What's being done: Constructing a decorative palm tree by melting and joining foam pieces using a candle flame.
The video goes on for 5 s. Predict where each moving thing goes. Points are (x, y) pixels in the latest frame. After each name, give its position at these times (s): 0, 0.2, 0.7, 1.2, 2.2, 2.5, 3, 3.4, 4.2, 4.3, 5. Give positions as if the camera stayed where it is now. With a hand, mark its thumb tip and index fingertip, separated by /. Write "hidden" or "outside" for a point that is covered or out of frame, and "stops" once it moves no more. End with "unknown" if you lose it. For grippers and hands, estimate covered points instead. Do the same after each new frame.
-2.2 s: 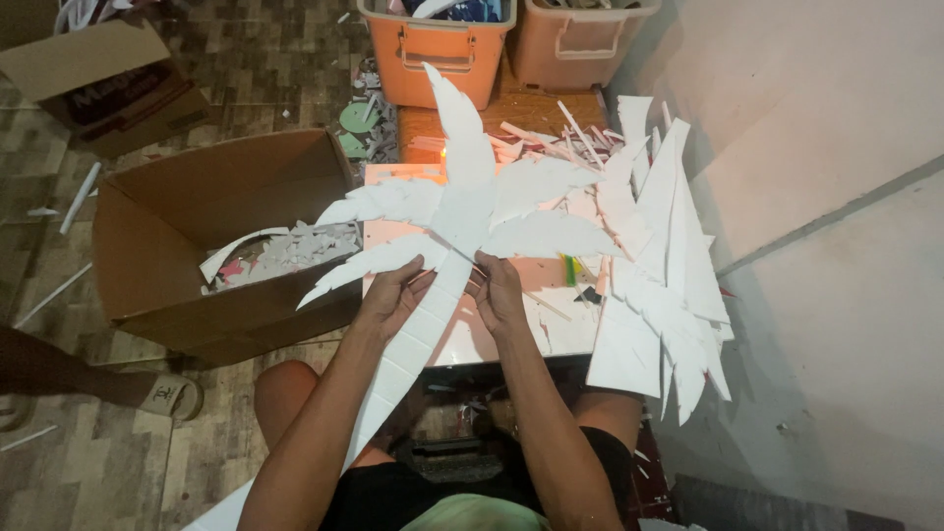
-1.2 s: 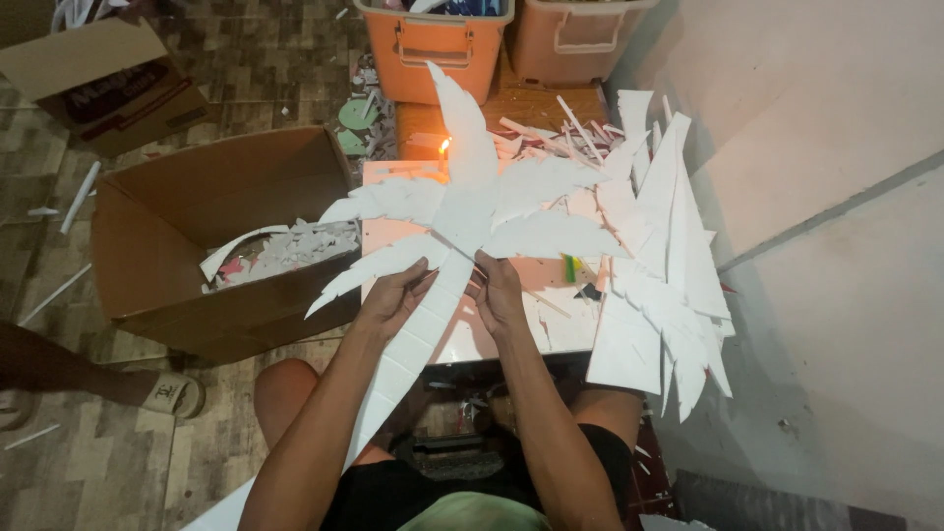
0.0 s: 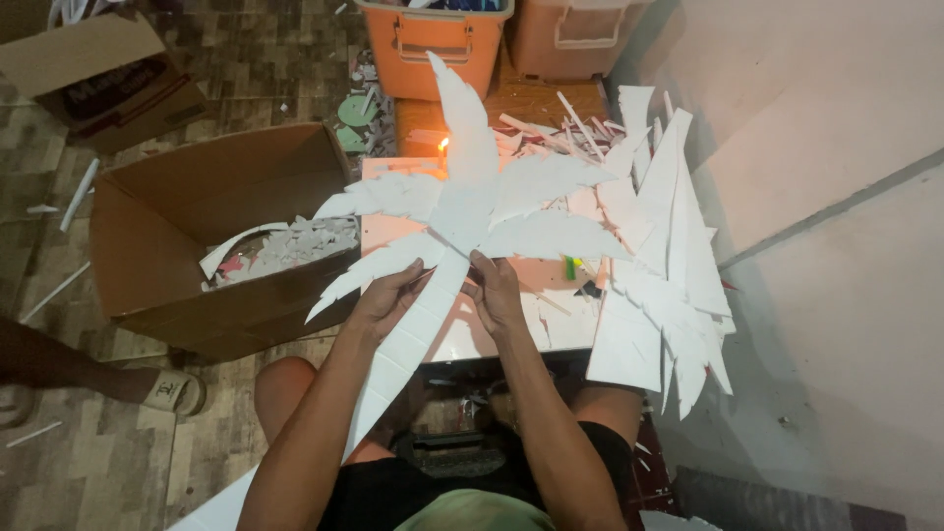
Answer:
white foam palm tree with long trunk: (453, 264) (449, 267) (406, 170) (371, 164) (383, 166) (388, 181) (375, 194) (386, 190) (397, 195) (399, 196) (408, 206)
single white foam palm leaf: (372, 265) (366, 268) (318, 179) (286, 176) (296, 180) (256, 155) (243, 143) (273, 176) (301, 188) (304, 189) (320, 198)
left hand: (415, 264)/(423, 269) (410, 264)/(421, 272) (377, 192)/(383, 186) (349, 184)/(344, 176) (346, 176)/(350, 191) (329, 162)/(333, 172) (309, 153)/(306, 169) (343, 176)/(340, 189) (353, 177)/(360, 199) (358, 180)/(363, 198) (388, 208)/(384, 202)
right hand: (474, 255)/(475, 245) (469, 258)/(472, 247) (431, 155)/(439, 135) (389, 140)/(395, 123) (404, 146)/(413, 126) (409, 163)/(414, 144) (398, 175)/(400, 154) (410, 166)/(415, 150) (426, 170)/(430, 159) (427, 170)/(433, 156) (432, 183)/(438, 166)

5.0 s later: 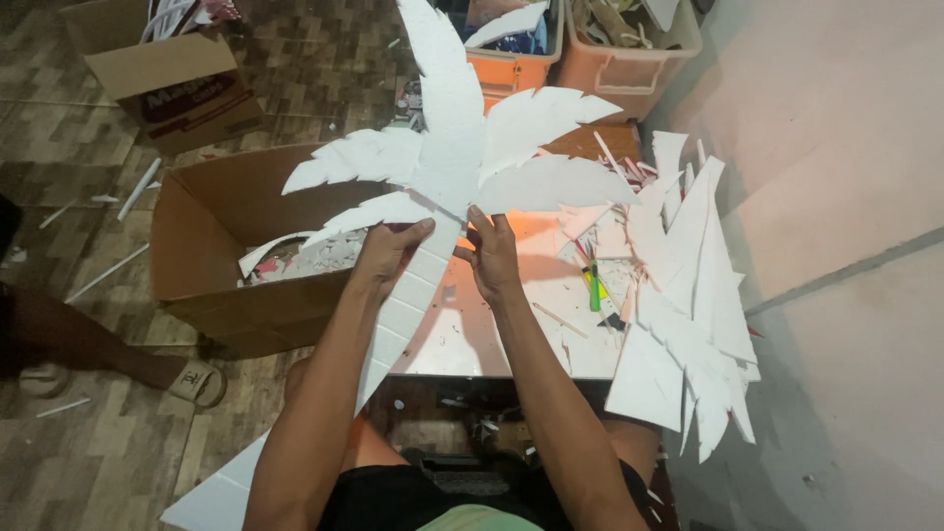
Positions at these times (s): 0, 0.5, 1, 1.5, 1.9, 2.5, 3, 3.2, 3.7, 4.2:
white foam palm tree with long trunk: (444, 229) (449, 229) (448, 242) (453, 244) (453, 266) (465, 284) (459, 304) (469, 304) (466, 307) (461, 303)
single white foam palm leaf: (364, 214) (366, 220) (364, 231) (374, 236) (383, 256) (407, 278) (394, 318) (414, 307) (431, 304) (424, 302)
left hand: (426, 229)/(422, 223) (425, 233)/(424, 227) (420, 239)/(422, 237) (430, 252)/(428, 247) (436, 271)/(433, 267) (430, 317)/(421, 325) (428, 357)/(422, 365) (431, 344)/(426, 342) (427, 320)/(430, 309) (411, 318)/(411, 302)
right hand: (470, 209)/(475, 195) (470, 209)/(473, 194) (468, 225)/(472, 214) (473, 229)/(477, 219) (472, 252)/(477, 246) (485, 277)/(485, 287) (472, 296)/(474, 303) (484, 293)/(487, 301) (487, 297)/(492, 312) (486, 296)/(490, 310)

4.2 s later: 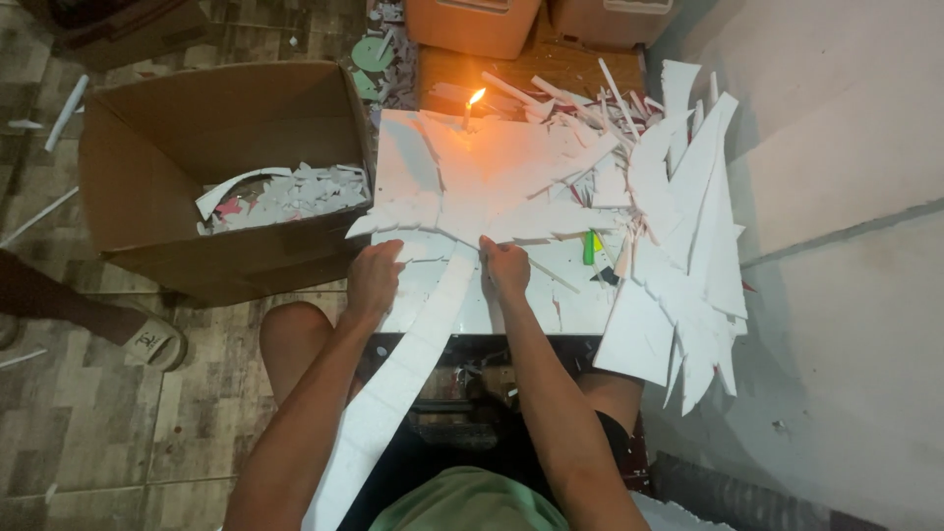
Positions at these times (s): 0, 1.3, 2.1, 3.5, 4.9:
left hand: (402, 265)/(402, 248) (451, 284)/(444, 264) (388, 281)/(377, 278) (462, 264)/(471, 239) (498, 262)/(484, 254)
right hand: (482, 241)/(486, 256) (474, 242)/(488, 253) (473, 241)/(489, 252) (476, 241)/(487, 253) (600, 184)/(610, 191)

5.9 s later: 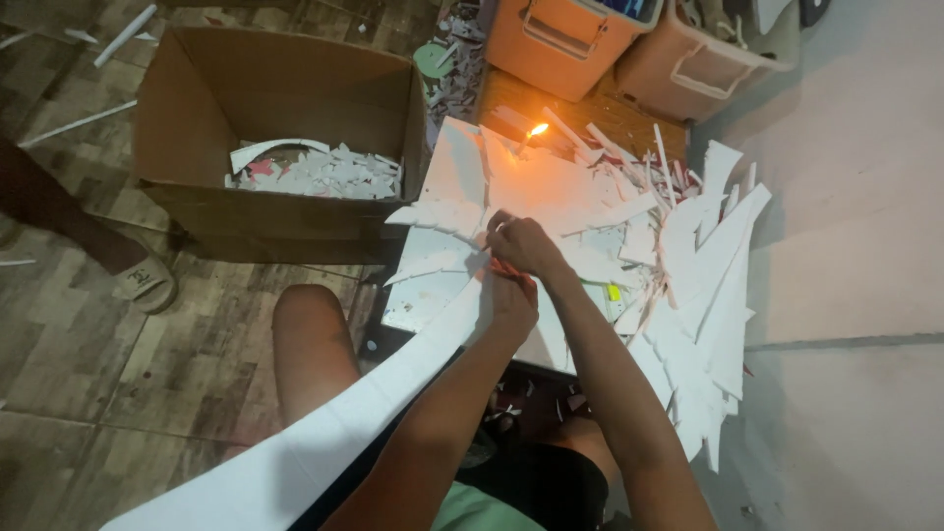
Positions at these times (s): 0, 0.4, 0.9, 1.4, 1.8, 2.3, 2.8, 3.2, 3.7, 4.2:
single white foam palm leaf: (432, 260) (432, 260) (432, 260) (432, 260) (432, 260) (432, 260) (398, 265) (408, 267) (454, 255) (410, 215)
green utility knife: (589, 283) (589, 283) (589, 283) (589, 283) (589, 283) (589, 283) (589, 283) (598, 277) (607, 295) (510, 273)
red pen: (491, 236) (477, 243) (474, 230) (469, 228) (459, 256) (612, 278) (601, 292) (607, 307) (615, 327) (615, 327)
left hand: (530, 280)/(516, 277) (498, 260)/(510, 260) (492, 259)/(503, 259) (486, 255)/(497, 253) (495, 256)/(505, 254) (513, 283)/(508, 268) (461, 250)/(464, 236) (463, 273)/(467, 256) (449, 272)/(461, 242) (438, 267)/(429, 248)
right hand: (490, 235)/(491, 237) (478, 251)/(483, 252) (472, 236)/(481, 240) (470, 237)/(474, 238) (458, 261)/(469, 265) (603, 270)/(613, 286) (602, 289)/(600, 291) (588, 274)/(588, 289) (580, 314)/(575, 317) (501, 281)/(494, 284)

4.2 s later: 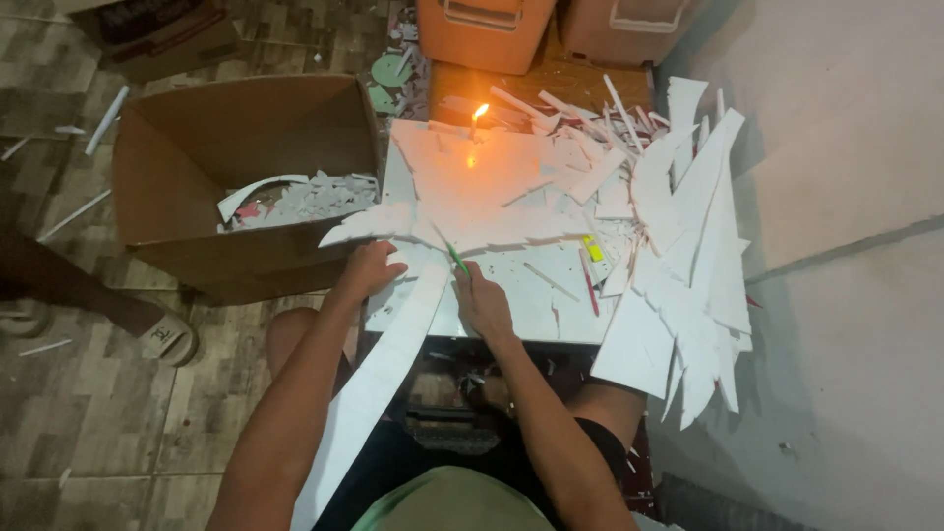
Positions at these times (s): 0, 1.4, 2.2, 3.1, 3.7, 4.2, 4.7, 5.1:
single white foam palm leaf: (372, 223) (407, 252) (407, 247) (412, 226) (413, 224) (411, 226) (409, 228) (407, 220)
green utility knife: (456, 258) (424, 264) (423, 255) (443, 252) (426, 248) (421, 250) stops
left hand: (404, 268)/(395, 252) (402, 259)/(397, 248) (404, 254)/(399, 242) (408, 232)/(399, 225) (407, 232)/(398, 227) (404, 233)/(396, 228) (406, 236)/(399, 228) (400, 231)/(392, 224)
right hand: (456, 268)/(456, 272) (441, 271)/(445, 273) (436, 256)/(442, 264) (451, 274)/(454, 267) (433, 268)/(437, 264) (432, 265)/(435, 260) (429, 257)/(433, 256) (422, 259)/(427, 264)

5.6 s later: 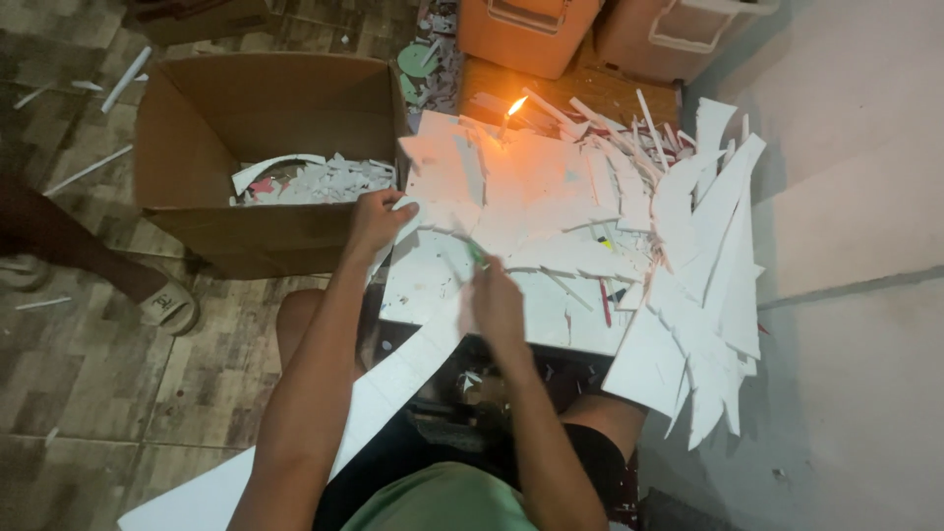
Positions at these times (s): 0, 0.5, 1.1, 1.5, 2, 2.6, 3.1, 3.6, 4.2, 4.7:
single white foam palm leaf: (409, 199) (444, 258) (443, 257) (445, 257) (445, 259) (444, 257) (444, 256) (444, 255) (447, 257) (416, 247)
green utility knife: (476, 255) (507, 269) (501, 259) (495, 257) (495, 259) (494, 256) (494, 256) (552, 270) (619, 312) (619, 312)
left hand: (412, 206)/(406, 199) (443, 250)/(439, 235) (435, 271)/(444, 260) (435, 268)/(445, 259) (435, 269)/(445, 261) (435, 268)/(445, 261) (438, 268)/(445, 258) (435, 268)/(442, 254) (442, 278)/(438, 249) (446, 271)/(447, 249)
right hand: (480, 270)/(480, 263) (490, 268)/(507, 268) (489, 261)/(509, 245) (488, 256)/(506, 245) (485, 258)/(504, 247) (484, 257)/(504, 246) (483, 256)/(503, 246) (552, 277)/(553, 272) (567, 293)/(569, 290) (564, 284)/(567, 280)

